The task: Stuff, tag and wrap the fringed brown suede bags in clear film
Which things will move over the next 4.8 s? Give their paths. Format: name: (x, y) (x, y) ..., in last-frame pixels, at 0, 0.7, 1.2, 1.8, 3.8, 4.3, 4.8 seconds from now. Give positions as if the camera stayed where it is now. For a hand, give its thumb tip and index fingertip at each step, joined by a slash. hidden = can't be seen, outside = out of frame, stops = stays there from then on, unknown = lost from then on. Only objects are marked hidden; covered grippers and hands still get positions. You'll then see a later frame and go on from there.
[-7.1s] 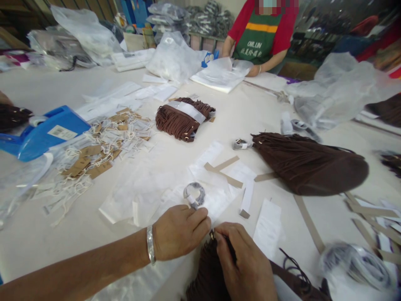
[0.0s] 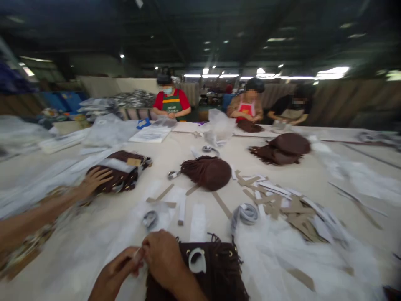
fringed brown suede bag: (200, 274) (191, 294) (186, 288) (184, 282) outside (179, 288) (169, 271)
brown cardboard hang tag: hidden (162, 250) (149, 255) (147, 248) (121, 258) stops
left hand: (147, 252)/(145, 263) (137, 254)/(146, 240) (150, 259)/(153, 236) (146, 250)/(146, 251) (168, 271)/(169, 259) unknown
right hand: (147, 248)/(146, 248) (165, 248)/(160, 246) (153, 248)/(146, 247) (151, 237)/(145, 235) outside unknown

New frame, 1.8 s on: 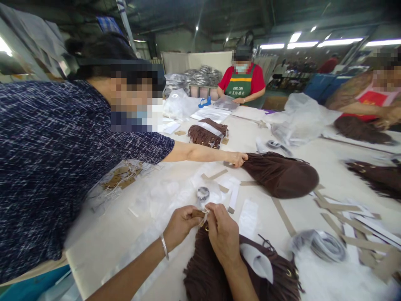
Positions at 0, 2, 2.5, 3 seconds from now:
fringed brown suede bag: (241, 272) (233, 287) (229, 269) (225, 251)
brown cardboard hang tag: (199, 216) (178, 212) stops
left hand: (204, 219)/(203, 220) (227, 251)/(223, 239) unknown
right hand: (211, 212)/(206, 207) outside unknown

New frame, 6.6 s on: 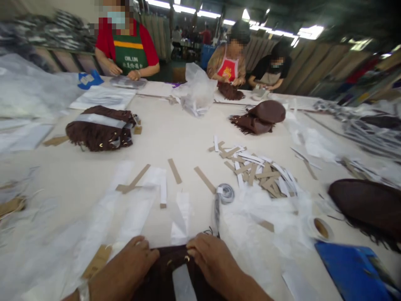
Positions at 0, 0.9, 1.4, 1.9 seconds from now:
fringed brown suede bag: (177, 276) (177, 299) (180, 300) (170, 288)
large film-wrapped strap coil: (226, 193) (226, 197) (214, 197) (224, 196)
left hand: (150, 269)/(155, 268) (178, 272)/(173, 279) (223, 269)/(206, 261) (227, 282)/(225, 277)
right hand: (191, 254)/(185, 255) (227, 197)/(223, 187) (213, 195)/(213, 187) (224, 193)/(225, 190)

